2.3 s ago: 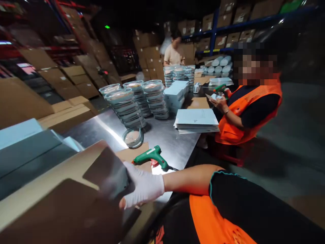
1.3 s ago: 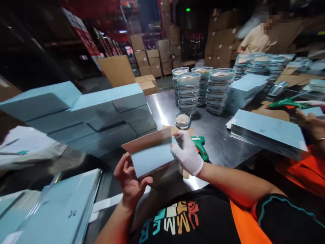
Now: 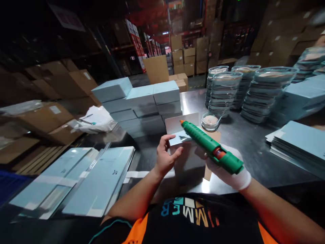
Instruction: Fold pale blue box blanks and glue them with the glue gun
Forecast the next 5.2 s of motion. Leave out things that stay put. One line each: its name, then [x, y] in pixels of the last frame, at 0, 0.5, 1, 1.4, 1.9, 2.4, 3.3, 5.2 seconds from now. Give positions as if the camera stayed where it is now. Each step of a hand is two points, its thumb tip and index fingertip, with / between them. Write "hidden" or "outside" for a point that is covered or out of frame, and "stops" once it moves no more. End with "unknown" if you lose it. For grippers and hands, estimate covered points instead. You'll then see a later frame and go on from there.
green glue gun: hidden [225, 132] [221, 138] [217, 144] [217, 144] [217, 144] [217, 144] [205, 153]
pale blue box: [184, 155] [185, 150] [189, 153] [184, 156] [181, 158] [158, 116] [193, 152] [183, 155]
small round glass container: [210, 122] [210, 122] [210, 122] [210, 122] [210, 122] [218, 123] hidden hidden
left hand: [182, 147]/[174, 138] [178, 145]/[169, 137] [180, 149]/[175, 140] [175, 155]/[169, 142] [179, 161]/[174, 154] [152, 138]/[141, 129] [185, 170]/[170, 147] [181, 153]/[175, 144]

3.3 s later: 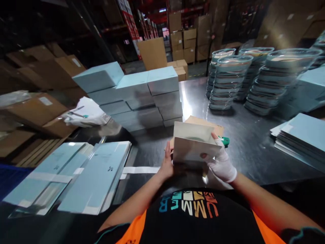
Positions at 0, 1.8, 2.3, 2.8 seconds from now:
green glue gun: [224, 142] [208, 151] [225, 131] [225, 136]
pale blue box: [194, 148] [183, 152] [185, 149] [186, 147]
left hand: [185, 166]/[169, 141] [181, 150]/[174, 139] [178, 148]/[171, 139] [174, 146]/[171, 137]
right hand: [204, 154]/[209, 130] [202, 155]/[204, 155] [213, 139]/[215, 142] [205, 130]/[200, 127]

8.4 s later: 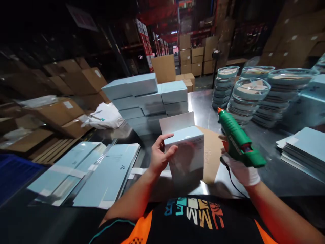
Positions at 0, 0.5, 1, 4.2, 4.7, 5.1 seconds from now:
green glue gun: [239, 139] [227, 144] [220, 148] [230, 155] [223, 145] [225, 144]
pale blue box: [184, 155] [187, 151] [189, 158] [192, 158] [188, 157] [191, 157]
left hand: [178, 146]/[173, 137] [187, 150]/[180, 140] [178, 145]/[175, 137] [184, 171]/[176, 157] [178, 155]/[174, 146] [188, 155]/[182, 146]

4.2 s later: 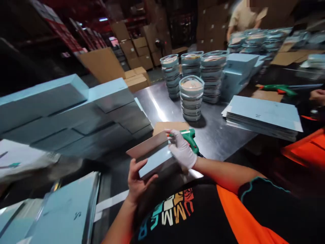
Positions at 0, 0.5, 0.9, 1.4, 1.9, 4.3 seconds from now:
green glue gun: [190, 138] [184, 130] [184, 128] [185, 126] [185, 134] [185, 134]
pale blue box: [155, 159] [147, 162] [149, 161] [146, 155] [150, 159] [88, 79]
left hand: [155, 173]/[143, 163] [138, 164]/[134, 154] [150, 158]/[143, 150] [144, 157]/[137, 150] [144, 161]/[141, 150] unknown
right hand: [168, 144]/[165, 131] [188, 140]/[188, 132] unknown

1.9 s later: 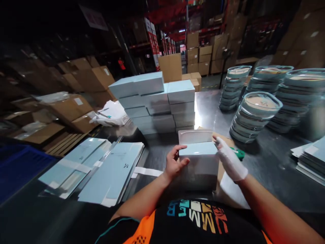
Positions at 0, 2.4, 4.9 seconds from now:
pale blue box: [198, 161] [178, 81] [178, 81]
pale blue box: hidden [173, 143] [190, 154]
right hand: [216, 145]/[212, 141] [194, 140]/[195, 124] unknown

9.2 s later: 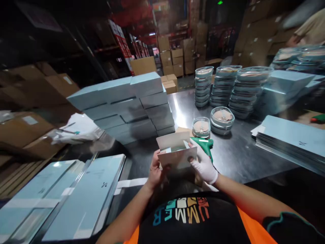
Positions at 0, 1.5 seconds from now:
green glue gun: [205, 146] [184, 152]
right hand: [189, 157]/[187, 147] [187, 162]/[186, 160]

